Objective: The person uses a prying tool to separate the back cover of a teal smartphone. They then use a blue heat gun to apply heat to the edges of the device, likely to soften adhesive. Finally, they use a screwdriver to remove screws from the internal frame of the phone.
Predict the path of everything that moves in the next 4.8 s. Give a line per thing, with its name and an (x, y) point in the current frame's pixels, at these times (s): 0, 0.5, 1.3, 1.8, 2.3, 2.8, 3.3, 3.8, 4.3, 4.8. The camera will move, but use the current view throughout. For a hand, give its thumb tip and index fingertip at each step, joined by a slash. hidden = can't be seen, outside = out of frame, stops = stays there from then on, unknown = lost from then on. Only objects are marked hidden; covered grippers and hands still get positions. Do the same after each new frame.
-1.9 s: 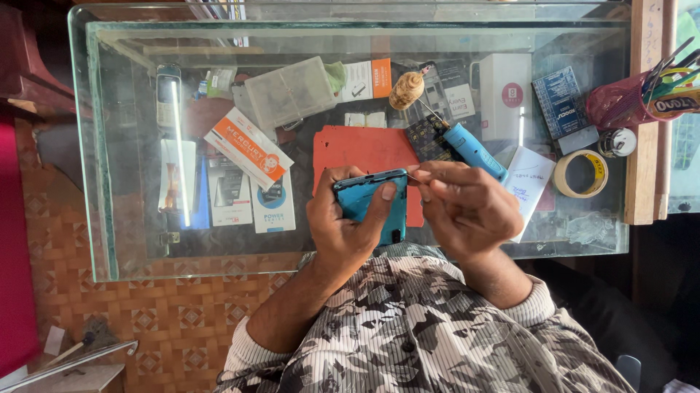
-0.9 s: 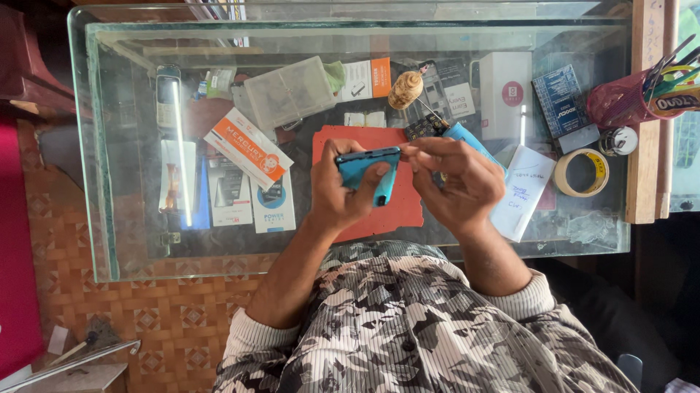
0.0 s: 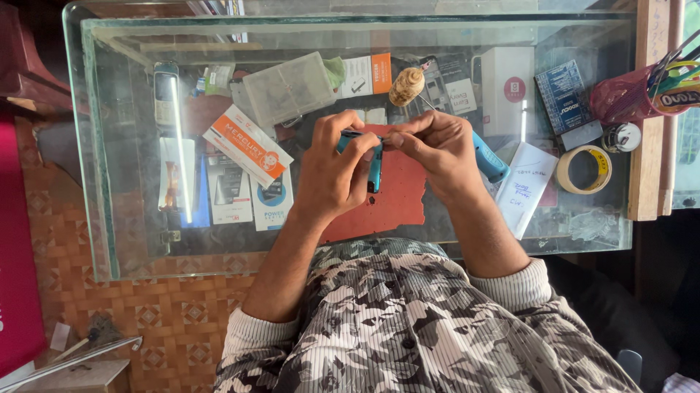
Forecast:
teal smartphone: (365, 158) (355, 165) (354, 164) (355, 163) (354, 156) (351, 155) (352, 155) (353, 159) stops
small thin metal prying blade: (386, 138) (363, 138) (363, 141) (365, 140) (360, 135) (360, 133) (359, 132) (361, 136) (358, 139) (353, 142)
left hand: (368, 153)/(375, 138) (349, 153)/(349, 131) (343, 153)/(339, 132) (346, 145)/(340, 129) (342, 132)/(332, 122) (338, 131)/(328, 122) (340, 131)/(332, 121) (344, 132)/(330, 128) (351, 120)/(326, 126) (344, 118)/(321, 129)
right hand: (398, 137)/(400, 133) (372, 143)/(376, 140) (374, 145)/(374, 139) (380, 148)/(384, 144) (377, 145)/(381, 143) (369, 145)/(372, 143) (369, 141)/(374, 143) (372, 133)/(373, 131) (365, 134)/(367, 131) (365, 144)/(368, 141)

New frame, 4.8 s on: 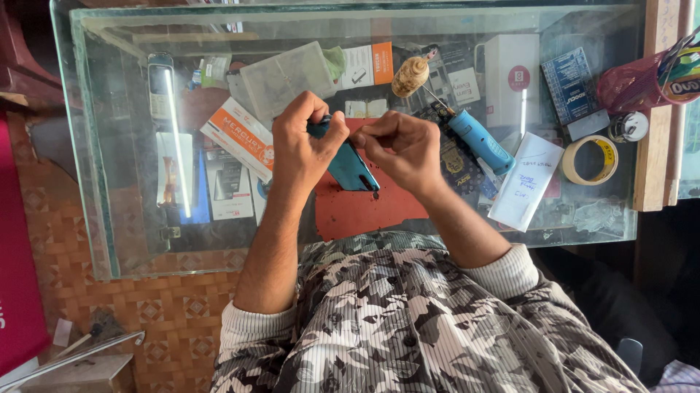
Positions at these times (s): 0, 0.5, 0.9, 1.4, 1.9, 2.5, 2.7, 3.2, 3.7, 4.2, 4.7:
left hand: (341, 113)/(317, 124) (332, 110)/(310, 123) (340, 107)/(316, 121) (337, 108)/(312, 123) (338, 111)/(316, 124) (340, 113)/(318, 122) (339, 109)/(317, 122) (341, 117)/(311, 119) (339, 115)/(315, 122) (336, 122)/(310, 130) (345, 127)/(320, 131)

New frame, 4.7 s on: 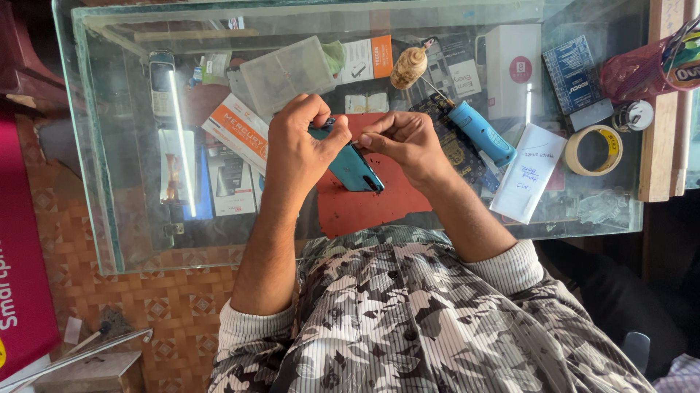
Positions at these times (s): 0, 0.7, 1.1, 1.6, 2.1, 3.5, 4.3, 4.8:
teal smartphone: (347, 158) (341, 151) (339, 152) (343, 149) (345, 148) (356, 142) (353, 144) (351, 145)
small thin metal prying blade: (355, 141) (397, 136) (397, 136) (397, 136) (397, 136) (397, 136) (389, 122) (392, 90)
stained squeeze bottle with nozzle: (409, 68) (409, 68) (407, 74) (423, 167) (418, 168) (515, 75) stops
black plastic sheet with gold pattern: (453, 147) (453, 147) (453, 147) (453, 147) (453, 147) (453, 147) (453, 147) (444, 121)
left hand: (344, 120)/(318, 125) (333, 115)/(307, 122) (335, 109)/(308, 119) (339, 110)/(313, 122) (345, 111)/(317, 121) (352, 103)/(326, 108) unknown
right hand: (367, 138)/(368, 135) (406, 115)/(433, 75) (393, 90)/(419, 55) (417, 176)/(425, 138) (412, 176)/(419, 139) (445, 148)/(452, 140) (388, 137)/(408, 129) (418, 155)/(441, 129)

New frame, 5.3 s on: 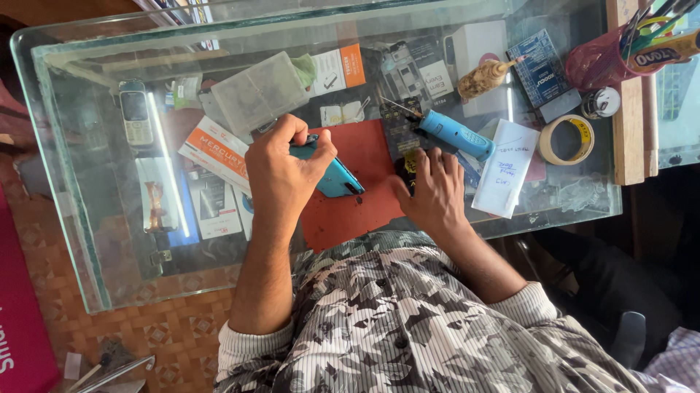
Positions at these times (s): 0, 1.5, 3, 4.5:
black plastic sheet with gold pattern: (417, 166) (393, 189) (394, 144) (389, 144)
right hand: (394, 181)/(419, 152) (407, 178)/(419, 175) (349, 154)/(354, 146) (350, 181)/(358, 173)

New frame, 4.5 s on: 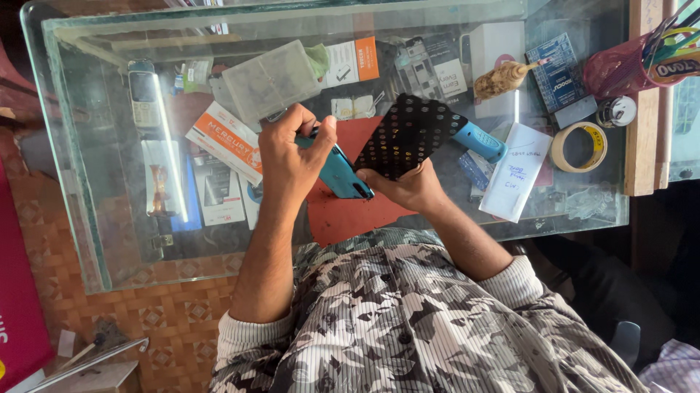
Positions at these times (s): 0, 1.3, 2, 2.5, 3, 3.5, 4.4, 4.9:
teal smartphone: (337, 167) (336, 165) (353, 172) (357, 177) (365, 171) (378, 183) (382, 186) (385, 189)
black plastic sheet with gold pattern: (408, 136) (410, 147) (448, 139) (434, 164) (433, 137) (391, 130) (353, 132) (349, 127)
left hand: (333, 118)/(308, 137) (338, 105)/(309, 126) (372, 177)/(348, 139) (374, 182)/(353, 149) (403, 180)/(349, 122) (408, 196)/(382, 144) (416, 206)/(390, 153) (414, 207)/(387, 161)
right hand: (359, 174)/(367, 167) (364, 183)/(369, 177) (381, 162)/(381, 161) (378, 163)/(380, 163) (399, 164)/(402, 158) (392, 161)/(391, 149) (382, 162)/(393, 155) (383, 162)/(371, 134)

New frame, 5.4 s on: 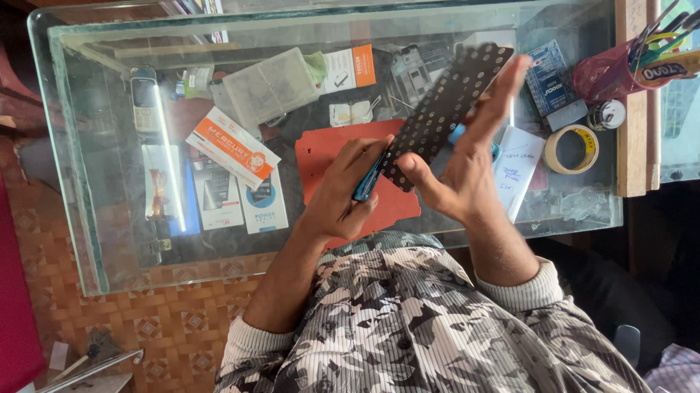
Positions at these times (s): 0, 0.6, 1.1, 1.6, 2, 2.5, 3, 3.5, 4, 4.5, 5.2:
teal smartphone: (370, 178) (360, 157) (357, 151) (354, 156) (356, 154) (352, 150) (339, 152) (317, 144) (346, 152) (359, 151) (348, 150)
black plastic sheet with gold pattern: (446, 114) (430, 172) (401, 174) (384, 182) (389, 180) (389, 180) (419, 163) (387, 154) (458, 104) (481, 126) (465, 133)
left hand: (372, 196)/(388, 136) (381, 147)/(382, 138) (368, 165)/(355, 137) (364, 172)/(363, 144) (361, 170)/(362, 144) (355, 164)/(356, 143) (358, 161)/(348, 147) (331, 145)/(306, 140) (324, 120)/(329, 116) (382, 152)/(371, 131) (357, 127)/(334, 125)
right hand: (406, 163)/(511, 63) (409, 172)/(407, 155) (386, 159)/(380, 148) (386, 184)/(375, 147) (384, 177)/(375, 145) (382, 171)/(375, 147) (408, 158)/(414, 148) (390, 167)/(399, 159) (393, 153)/(399, 142) (404, 137)/(409, 133) (395, 143)/(396, 138)

